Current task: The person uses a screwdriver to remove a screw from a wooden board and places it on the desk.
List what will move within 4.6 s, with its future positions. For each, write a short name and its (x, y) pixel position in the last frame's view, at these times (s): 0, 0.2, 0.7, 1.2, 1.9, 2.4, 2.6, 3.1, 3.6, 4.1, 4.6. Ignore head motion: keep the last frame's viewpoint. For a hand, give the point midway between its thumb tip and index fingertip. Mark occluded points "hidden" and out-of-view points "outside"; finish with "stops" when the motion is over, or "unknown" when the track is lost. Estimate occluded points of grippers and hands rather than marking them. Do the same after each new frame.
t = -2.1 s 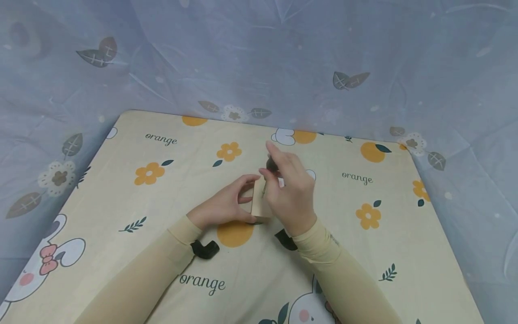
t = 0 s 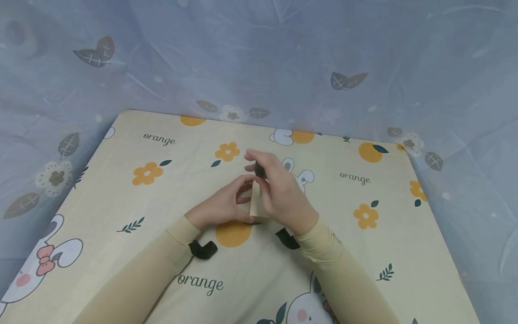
black-handled screwdriver: (260, 175) (259, 175) (269, 170) (296, 161) (299, 167) (295, 172) (294, 174) (293, 177) (287, 189) (287, 195) (286, 196)
small metal screw: hidden hidden (260, 195) (260, 195) hidden hidden hidden (250, 185) (237, 191) (232, 195) hidden
left hand: (258, 198) (258, 198) (258, 196) (261, 188) (265, 197) (265, 196) (265, 196) (253, 178) (237, 184) (235, 190) (235, 191)
right hand: (252, 163) (251, 166) (262, 159) (289, 144) (295, 151) (291, 157) (289, 158) (288, 161) (283, 171) (280, 177) (282, 179)

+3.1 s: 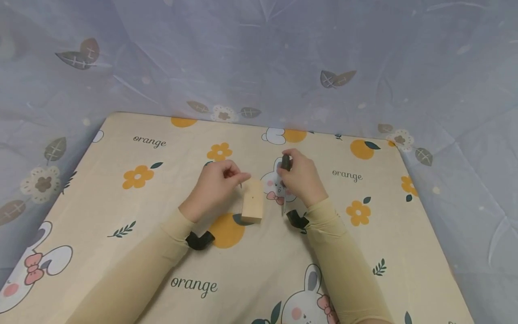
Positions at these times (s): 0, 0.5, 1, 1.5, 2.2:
black-handled screwdriver: (285, 176) (280, 189) (280, 194) (279, 196) (276, 199)
small metal screw: (241, 185) (229, 192) (225, 196) hidden hidden
left hand: (244, 178) (229, 185) (227, 191) stops
right hand: (280, 161) (275, 171) (272, 177) (274, 179) (274, 181)

